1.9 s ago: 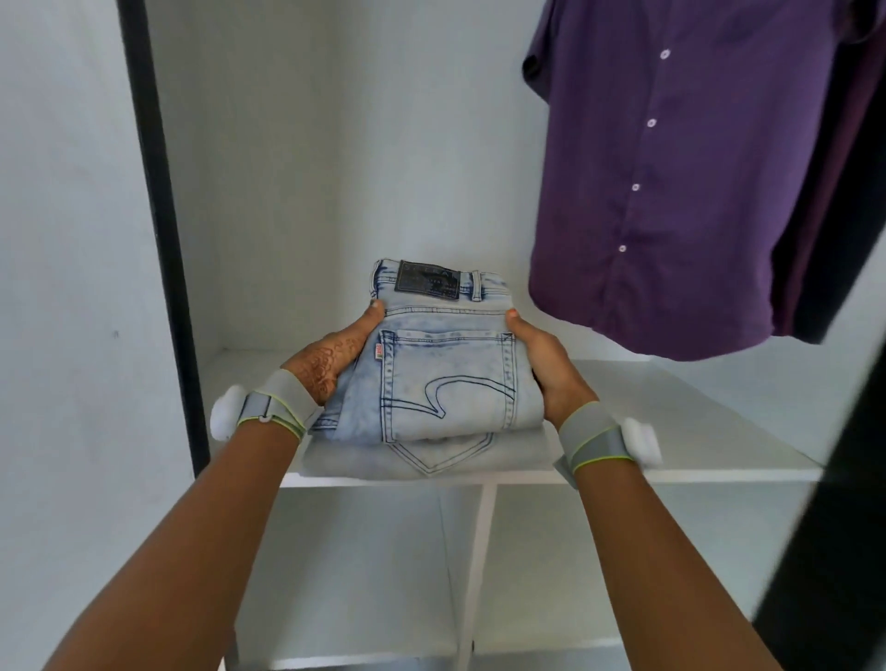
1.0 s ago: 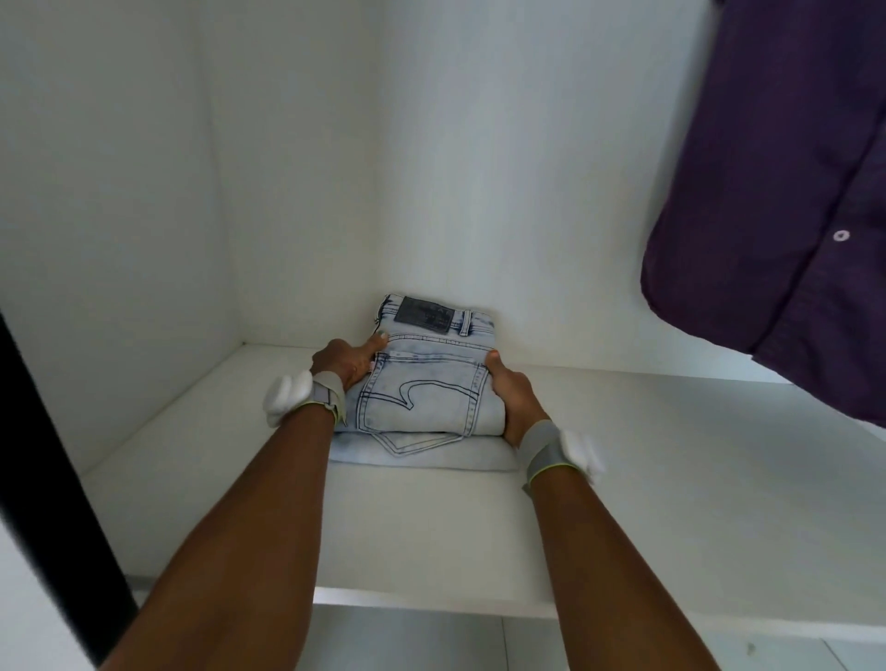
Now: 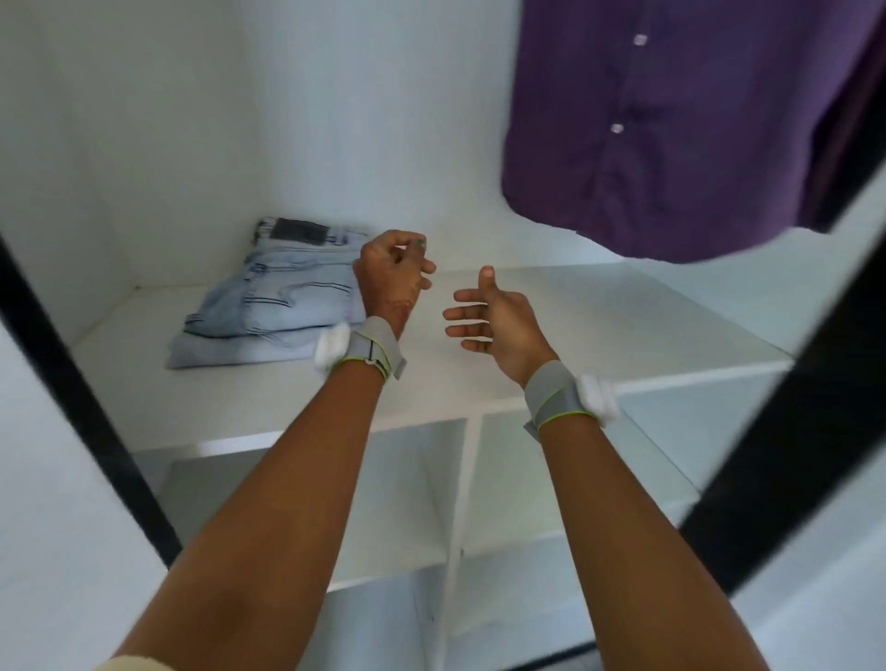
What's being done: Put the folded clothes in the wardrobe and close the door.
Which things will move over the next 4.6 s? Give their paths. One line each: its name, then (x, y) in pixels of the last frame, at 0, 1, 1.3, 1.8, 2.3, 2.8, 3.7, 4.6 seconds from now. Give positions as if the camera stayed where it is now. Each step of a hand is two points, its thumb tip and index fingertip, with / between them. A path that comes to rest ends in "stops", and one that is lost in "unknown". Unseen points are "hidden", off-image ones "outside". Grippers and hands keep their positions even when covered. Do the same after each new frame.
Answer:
stack of folded shirts, navy on top: hidden hidden hidden hidden hidden hidden (644, 517) (502, 267)
left hand: (418, 247)/(428, 247) outside unknown

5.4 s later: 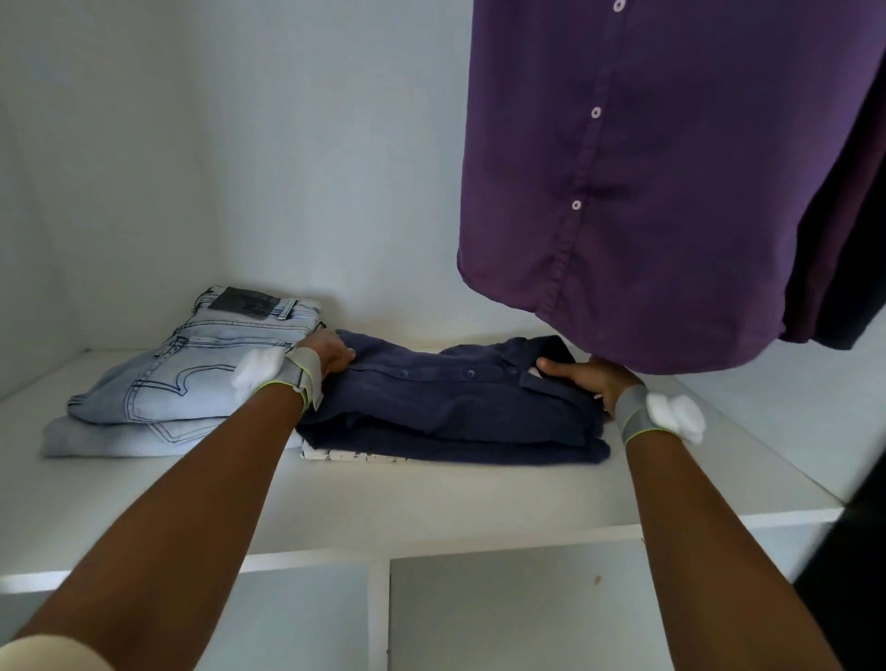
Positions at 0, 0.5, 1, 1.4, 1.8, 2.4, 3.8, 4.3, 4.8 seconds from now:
stack of folded shirts, navy on top: (457, 398) (450, 379) (442, 379) (436, 379) (420, 397) (420, 397) (420, 397) (420, 397) hidden
pale wood sliding wardrobe door: outside outside outside outside outside outside outside outside (204, 406)
left hand: (352, 338)/(327, 333) (370, 331)/(347, 331) (416, 361)/(401, 337) (409, 367)/(395, 348) (366, 337)/(380, 337) outside outside (245, 515)/(250, 382) (389, 492)/(421, 389)
right hand: (528, 358)/(569, 365) (530, 343)/(522, 354) (458, 353)/(468, 334) (457, 377)/(460, 347) (430, 330)/(429, 346) outside outside/(31, 535) (347, 539)/(353, 489) (630, 508)/(633, 471)

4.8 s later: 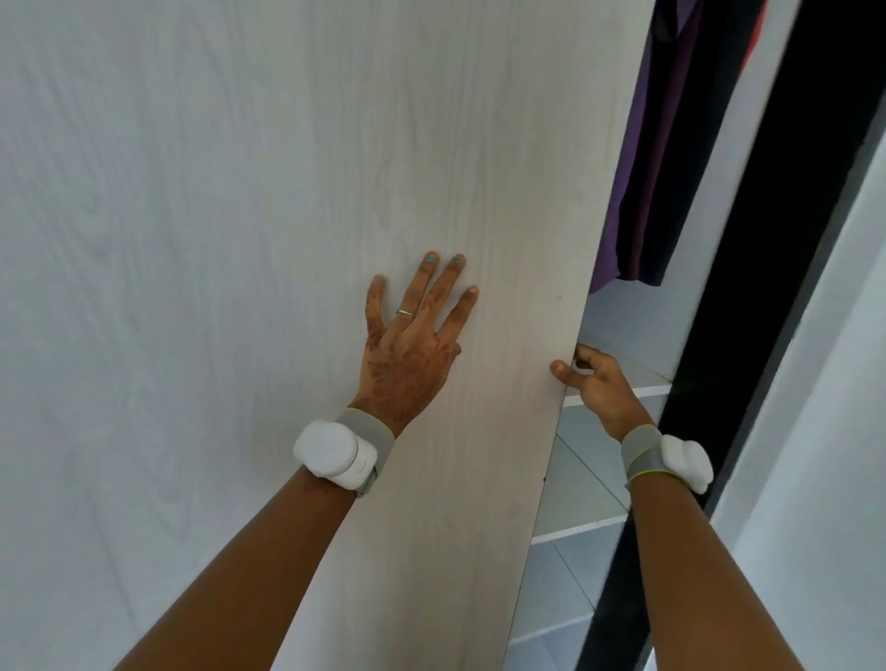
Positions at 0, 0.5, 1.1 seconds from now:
pale wood sliding wardrobe door: (312, 332) (401, 330) (466, 331)
left hand: (445, 340)/(463, 285) (529, 362)/(568, 285) (609, 350)/(651, 281)
right hand: (551, 362)/(552, 350) (609, 366)/(639, 347) (679, 369)/(703, 340)

